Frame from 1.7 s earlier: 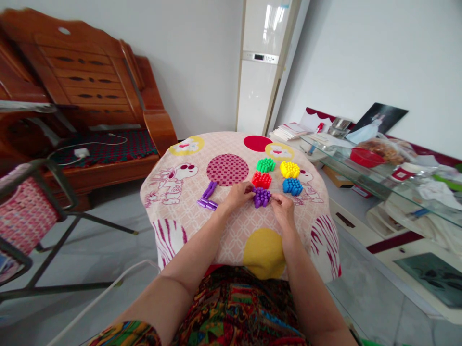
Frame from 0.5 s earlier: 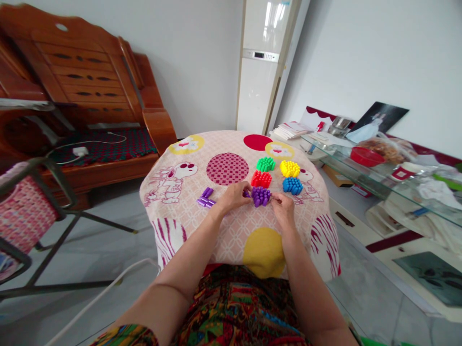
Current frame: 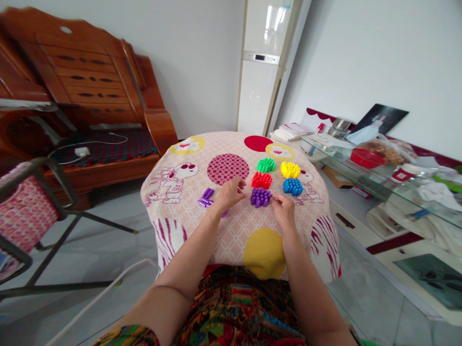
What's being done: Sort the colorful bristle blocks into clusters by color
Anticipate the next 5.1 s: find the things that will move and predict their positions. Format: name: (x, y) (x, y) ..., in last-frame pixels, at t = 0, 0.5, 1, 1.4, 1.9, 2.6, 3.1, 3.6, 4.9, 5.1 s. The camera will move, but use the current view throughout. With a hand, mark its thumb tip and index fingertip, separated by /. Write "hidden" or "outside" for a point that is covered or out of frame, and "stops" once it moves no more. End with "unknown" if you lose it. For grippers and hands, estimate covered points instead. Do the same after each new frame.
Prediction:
purple block: (208, 194) (210, 188) (245, 190) (251, 191) (250, 192) hidden hidden hidden hidden hidden
purple block: (224, 213) (224, 213) (224, 213) (224, 213) (224, 213) (248, 194) (250, 196) (251, 199) hidden hidden
purple block: (209, 205) (209, 205) (209, 205) (209, 205) (209, 205) (209, 205) (209, 205) (216, 205) (250, 200) hidden
left hand: (243, 195)/(244, 188) (212, 193)/(215, 185) (247, 193)/(250, 191) (247, 194)/(254, 187) (226, 201)/(228, 197) (247, 203)/(250, 191) (249, 207)/(253, 190) (214, 210)/(221, 203) (227, 195)/(222, 194) (207, 202)/(206, 199)

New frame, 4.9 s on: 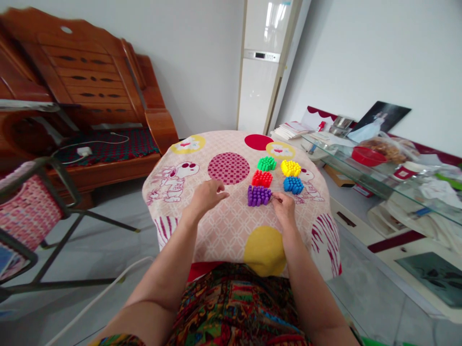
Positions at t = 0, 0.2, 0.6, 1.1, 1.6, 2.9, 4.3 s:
purple block: hidden (205, 197) (207, 194) (243, 194) (248, 194) hidden hidden
cluster of purple blocks: (259, 196) (259, 196) (259, 196) (259, 196) (259, 196) (262, 187) (225, 168)
cluster of red blocks: (262, 179) (262, 179) (262, 179) (262, 179) (262, 179) (262, 179) (235, 163)
cluster of blue blocks: (292, 185) (292, 185) (292, 185) (292, 185) (292, 185) (293, 179) (235, 167)
cluster of green blocks: (266, 163) (266, 163) (266, 163) (266, 163) (266, 163) (266, 163) (252, 167)
left hand: (227, 194)/(223, 193) (208, 201)/(207, 197) (212, 199)/(210, 196) (242, 197)/(245, 194) (244, 201)/(248, 196) (259, 205)/(258, 184) (228, 160)/(227, 156)
right hand: (273, 199)/(269, 195) (273, 199)/(268, 195) (274, 199)/(268, 195) (273, 198)/(269, 195) (273, 198)/(268, 195) (299, 185)/(300, 182) (252, 160)/(251, 157)

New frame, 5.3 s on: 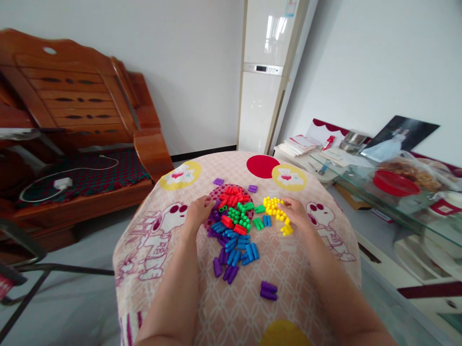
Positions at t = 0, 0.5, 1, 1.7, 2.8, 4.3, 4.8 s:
cluster of green blocks: (240, 216) (240, 216) (240, 216) (226, 208) (235, 215) hidden hidden
cluster of yellow blocks: (276, 211) (239, 209) (215, 211) hidden hidden hidden hidden
left hand: (214, 202)/(213, 199) (229, 199)/(226, 190) unknown
right hand: (280, 205)/(279, 201) (243, 211)/(241, 200) (231, 217)/(223, 203) (233, 226)/(228, 222) (245, 186)/(246, 185) (253, 203)/(250, 202) (251, 213)/(249, 212)

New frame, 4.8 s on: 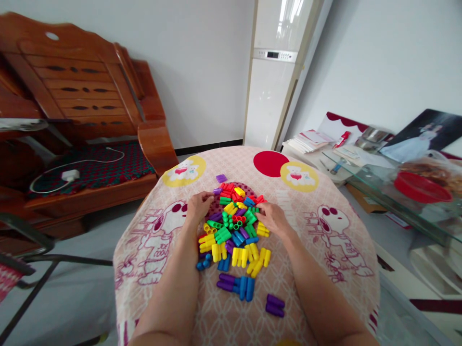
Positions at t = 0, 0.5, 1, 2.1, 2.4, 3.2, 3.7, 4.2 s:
green block: (256, 210) (323, 197) (325, 203) stops
green block: hidden (250, 217) (250, 217) (326, 204) (324, 205) (327, 206) (327, 206) hidden
green block: (251, 231) (251, 231) (251, 231) (251, 231) (251, 231) (250, 228) (268, 205) (329, 202)
right hand: (257, 214)/(255, 213) (324, 197)/(323, 197) (296, 196)/(293, 195) (327, 203)/(324, 203) (326, 204)/(324, 202) (249, 233)/(250, 228) (268, 210)/(269, 206) (336, 201)/(333, 199)

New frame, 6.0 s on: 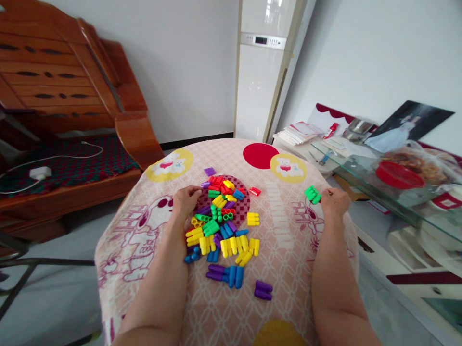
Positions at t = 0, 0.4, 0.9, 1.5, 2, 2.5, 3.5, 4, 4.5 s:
yellow block: (219, 201) (219, 201) (232, 207) (253, 199) (257, 202) stops
green block: hidden hidden hidden (217, 212) (225, 212) (230, 198) (297, 199) (301, 196) (307, 194)
left hand: (200, 192)/(201, 190) (217, 200)/(215, 201) (233, 201)/(230, 202) (210, 197)/(209, 194) (211, 196)/(212, 195) (233, 208)/(234, 199) (236, 208)/(236, 205) stops

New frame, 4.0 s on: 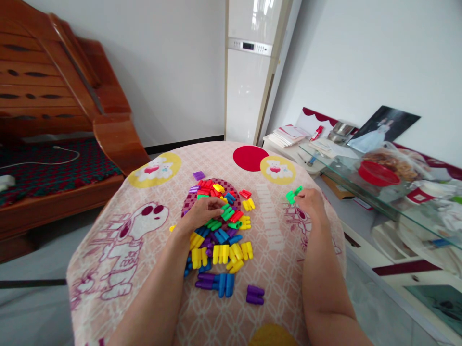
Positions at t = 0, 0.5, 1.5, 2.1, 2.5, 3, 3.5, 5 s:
green block: (227, 211) (227, 211) (256, 195) (293, 194) stops
green block: hidden hidden (213, 225) (213, 225) (213, 225) (219, 215) (299, 193) (297, 194)
left hand: (226, 213)/(227, 209) (226, 212)/(227, 209) (225, 206)/(225, 201) (217, 200)/(216, 197) (199, 197)/(197, 194) (199, 197)/(197, 195) (202, 198)/(198, 196) (202, 223)/(212, 204)
right hand: (297, 198)/(296, 202) (300, 196)/(300, 198) (264, 198)/(262, 200) (297, 197)/(297, 196) (239, 205)/(238, 207) (225, 214)/(225, 218) (302, 194)/(298, 194) (243, 207)/(240, 210)

